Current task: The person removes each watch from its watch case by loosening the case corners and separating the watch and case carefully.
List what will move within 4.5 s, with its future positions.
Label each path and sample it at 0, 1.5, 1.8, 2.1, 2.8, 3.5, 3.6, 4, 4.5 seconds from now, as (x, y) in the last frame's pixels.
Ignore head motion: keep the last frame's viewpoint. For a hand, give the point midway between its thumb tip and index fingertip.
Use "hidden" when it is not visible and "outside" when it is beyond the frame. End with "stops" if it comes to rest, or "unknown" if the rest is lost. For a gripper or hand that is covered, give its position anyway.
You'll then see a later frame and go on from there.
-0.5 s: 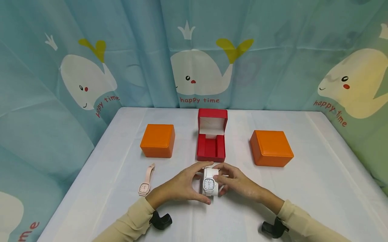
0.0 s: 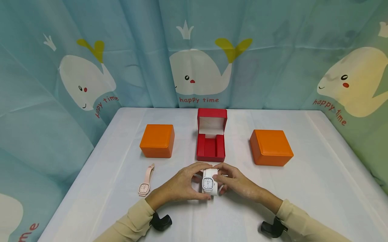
white watch cushion: (211, 182) (212, 178) (212, 179) (211, 178) (210, 178) (211, 177) (211, 177) (213, 179) (217, 174)

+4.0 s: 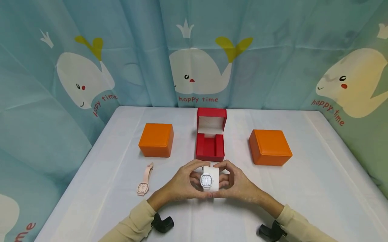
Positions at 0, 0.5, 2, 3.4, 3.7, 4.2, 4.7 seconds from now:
white watch: (206, 180) (202, 180) (208, 190) stops
white watch cushion: (212, 179) (216, 174) (218, 172) (220, 154) (221, 152) (218, 142) (212, 142)
left hand: (211, 180) (209, 180) (209, 179) (210, 182) (210, 173) (206, 167) (206, 168)
right hand: (213, 182) (218, 177) (221, 174) (222, 157) (225, 154) (221, 144) (213, 142)

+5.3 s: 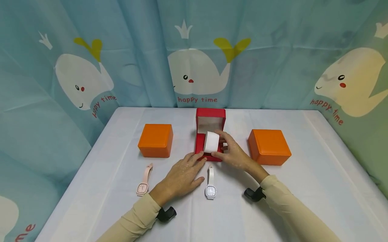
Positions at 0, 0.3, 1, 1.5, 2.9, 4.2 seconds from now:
right hand: (213, 143) (213, 143) (211, 142) (210, 141) (208, 141) (209, 114)

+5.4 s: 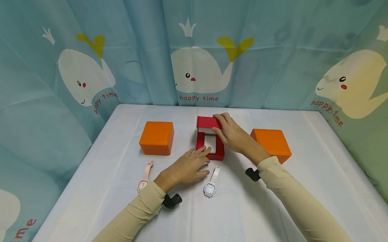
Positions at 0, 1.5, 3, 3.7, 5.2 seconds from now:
left hand: (209, 169) (210, 172) (202, 171) (201, 158) (214, 184)
right hand: (212, 123) (214, 135) (213, 145) (212, 146) (217, 150)

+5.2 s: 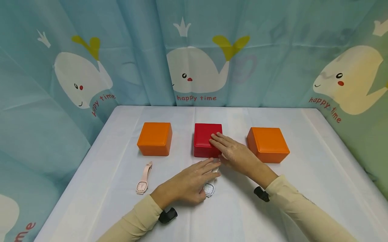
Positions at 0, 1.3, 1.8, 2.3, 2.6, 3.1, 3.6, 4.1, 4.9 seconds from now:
left hand: (212, 184) (214, 189) (213, 189) (214, 189) (221, 178) (240, 146) (251, 138) (264, 143) (260, 147)
right hand: (215, 149) (213, 149) (214, 148) (215, 150) (228, 142) (263, 141) (276, 145) (276, 151) (275, 152)

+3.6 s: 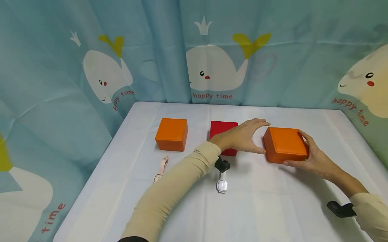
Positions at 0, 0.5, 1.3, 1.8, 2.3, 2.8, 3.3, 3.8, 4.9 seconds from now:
left hand: (268, 138) (282, 144) (278, 148) (280, 143) (281, 141) (280, 142) (280, 142) (280, 142) (284, 133)
right hand: (295, 146) (294, 153) (293, 154) (292, 154) (293, 160) (293, 156) (293, 152) (291, 152) (291, 150)

